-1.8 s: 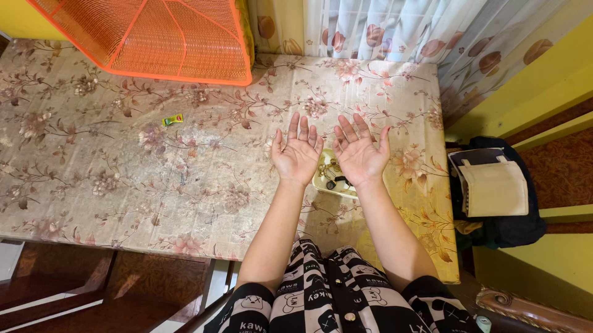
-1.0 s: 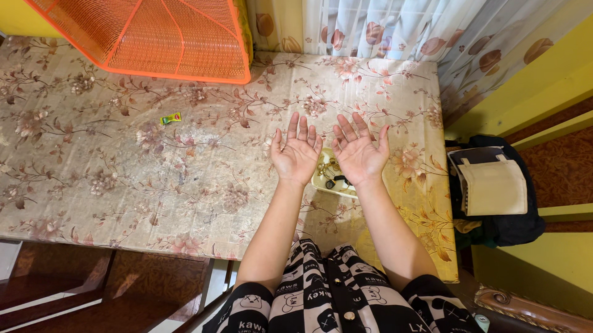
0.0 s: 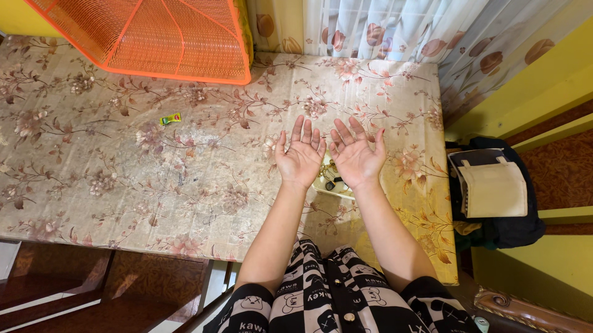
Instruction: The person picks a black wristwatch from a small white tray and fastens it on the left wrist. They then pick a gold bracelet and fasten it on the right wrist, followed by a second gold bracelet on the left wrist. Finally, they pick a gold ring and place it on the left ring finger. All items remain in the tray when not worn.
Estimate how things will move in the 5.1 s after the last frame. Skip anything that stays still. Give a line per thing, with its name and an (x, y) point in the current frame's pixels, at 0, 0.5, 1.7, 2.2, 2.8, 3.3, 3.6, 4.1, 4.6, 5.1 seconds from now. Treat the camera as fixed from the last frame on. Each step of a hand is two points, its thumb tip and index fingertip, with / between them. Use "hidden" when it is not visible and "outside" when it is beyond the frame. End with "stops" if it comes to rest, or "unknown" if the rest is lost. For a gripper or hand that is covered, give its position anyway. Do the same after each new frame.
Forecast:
black wristwatch: (340, 179) (340, 179) (340, 179) (340, 179) (340, 179) (333, 177) (336, 167) (332, 166) stops
left hand: (283, 132)/(300, 118) (282, 142)/(296, 133) (317, 198)/(314, 189) (312, 203)/(312, 196) (312, 202)/(310, 195) (306, 196)/(308, 191) (331, 184)/(333, 178) (333, 185)/(325, 176) (331, 189)/(324, 176) (323, 181)/(329, 164)
right hand: (383, 128)/(352, 120) (372, 141)/(359, 133) (356, 182)/(357, 177) (349, 185)/(345, 177) (342, 185)/(337, 180) (339, 184)/(340, 179) (349, 175)/(349, 174) (344, 175)/(342, 173) (341, 181)/(341, 173) (333, 187)/(341, 175)

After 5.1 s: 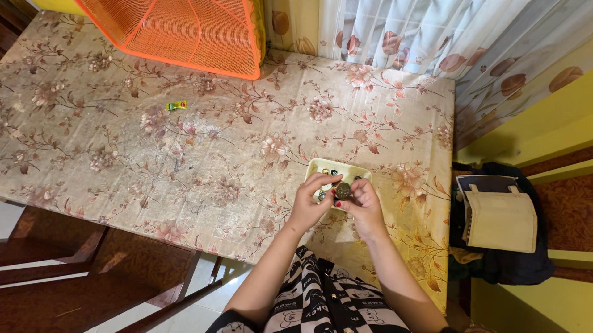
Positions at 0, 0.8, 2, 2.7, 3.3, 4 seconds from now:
black wristwatch: (343, 191) (348, 185) (326, 192) (325, 190) (330, 195) (326, 208)
left hand: (331, 194)/(339, 178) (329, 188)/(336, 185) (347, 184)/(346, 160) (329, 164)/(347, 148) (357, 160)/(347, 143) (313, 150)/(327, 142)
right hand: (340, 201)/(350, 189) (356, 188)/(351, 178) (347, 201)/(346, 202) (339, 202)/(343, 204) (345, 207)/(349, 210) (340, 217)/(343, 218)

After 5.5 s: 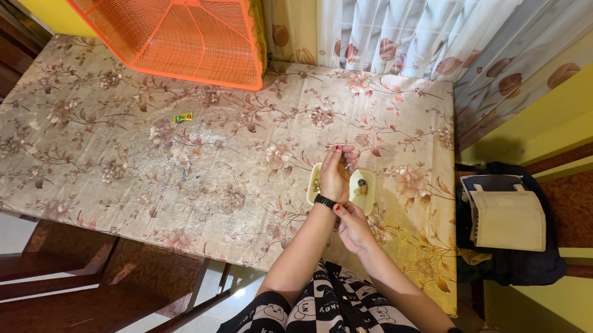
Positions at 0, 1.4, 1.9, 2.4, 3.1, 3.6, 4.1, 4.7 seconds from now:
black wristwatch: (325, 202) (295, 236) (295, 242) (294, 242) (293, 241) (293, 243) (294, 234) (298, 218)
gold bangle bracelet: hidden (343, 201) (343, 201) (343, 201) (343, 201) (346, 202) (348, 190) (347, 192)
left hand: (338, 149)/(349, 149) (320, 226)/(326, 203) (326, 232)/(328, 211) (328, 233)/(329, 210) (326, 234)/(330, 210) (327, 234)/(330, 211) (325, 208)/(327, 202) (334, 182)/(337, 173)
right hand: (337, 205)/(332, 202) (351, 216)/(349, 212) (352, 220)/(352, 219) (363, 204)/(361, 200) (350, 211)/(351, 211) (350, 207)/(348, 206) (358, 193)/(357, 192) (362, 194)/(360, 191)

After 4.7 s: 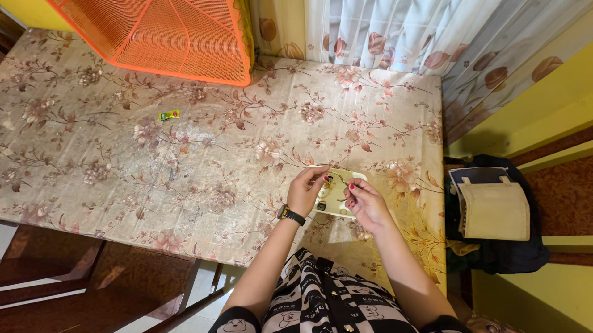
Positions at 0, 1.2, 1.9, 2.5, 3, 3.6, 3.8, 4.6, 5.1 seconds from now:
black wristwatch: (289, 215) (291, 214) (305, 223) (296, 233) (296, 225) (287, 217) (299, 222) (310, 239) (308, 239)
gold bangle bracelet: (338, 187) (345, 183) (356, 207) (354, 183) (360, 174) (342, 180) (348, 199) stops
left hand: (325, 177)/(327, 168) (328, 175)/(331, 169) (344, 205)/(355, 189) (334, 191)/(330, 185) (342, 188)/(342, 182) (325, 184)/(327, 176) (339, 193)/(342, 190) (338, 199)/(341, 195) (335, 209)/(343, 199)
right hand: (353, 188)/(351, 185) (363, 177)/(359, 177) (351, 194)/(327, 186) (334, 168)/(329, 165) (343, 170)/(341, 160) (346, 177)/(341, 180) (349, 168)/(335, 172) (302, 163)/(296, 160) (287, 178)/(280, 175)

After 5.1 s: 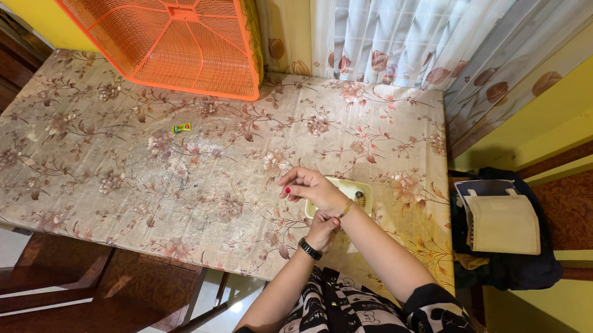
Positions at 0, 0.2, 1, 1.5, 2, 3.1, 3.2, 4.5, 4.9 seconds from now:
black wristwatch: (309, 249) (309, 249) (321, 254) (317, 252) (288, 231) (289, 220) (289, 221) (291, 247) (290, 248)
gold bangle bracelet: (346, 209) (350, 217) (347, 211) (350, 204) (352, 210) (347, 217) (347, 217) (369, 238) (365, 241)
left hand: (336, 219)/(345, 210) (339, 224)/(344, 210) (336, 214)/(351, 202) (339, 208)/(340, 196) (345, 228)/(347, 192) (343, 226)/(361, 200) (343, 227)/(361, 201) (324, 247)/(324, 215) (322, 248)/(323, 215)
right hand: (289, 188)/(283, 185) (289, 191)/(283, 187) (283, 186)/(278, 186) (294, 182)/(288, 179) (304, 204)/(299, 202) (332, 186)/(328, 181) (332, 187)/(329, 181) (333, 220)/(337, 220) (335, 218)/(339, 219)

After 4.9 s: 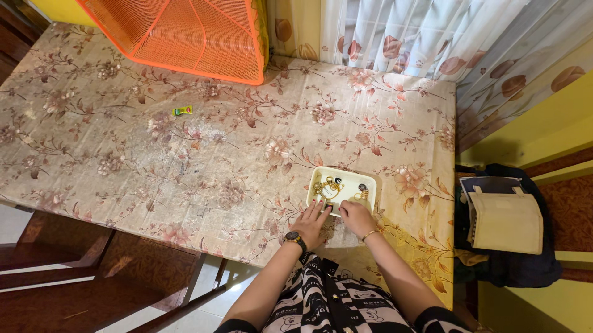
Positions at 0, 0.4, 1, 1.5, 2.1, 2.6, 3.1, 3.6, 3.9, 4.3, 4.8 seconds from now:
black wristwatch: (293, 238) (291, 235) (289, 235) (288, 231) (296, 222) (298, 217) (295, 214) (295, 214) (293, 213) (298, 214) (301, 214)
gold bangle bracelet: (370, 234) (363, 223) (362, 221) (374, 221) (372, 225) (377, 223) (382, 223) stops
thin gold bracelet: (330, 191) (330, 191) (335, 192) (342, 190) (338, 183) (344, 178) (353, 178) (354, 180) (356, 180) (353, 178) (352, 177)
left hand: (325, 239)/(328, 206) (326, 239)/(330, 208) (324, 239)/(331, 208) (325, 232)/(329, 207) (323, 200)/(325, 185) (329, 193)/(330, 190) (326, 190)/(324, 189) (324, 190)/(321, 190) (320, 184)/(318, 188) (328, 188)/(329, 185) (334, 191)/(333, 189)
right hand: (340, 209)/(344, 210) (343, 203)/(332, 193) (341, 208)/(340, 204) (352, 189)/(352, 189) (349, 184)/(348, 182) (355, 179)/(355, 176) (362, 179)/(362, 176) stops

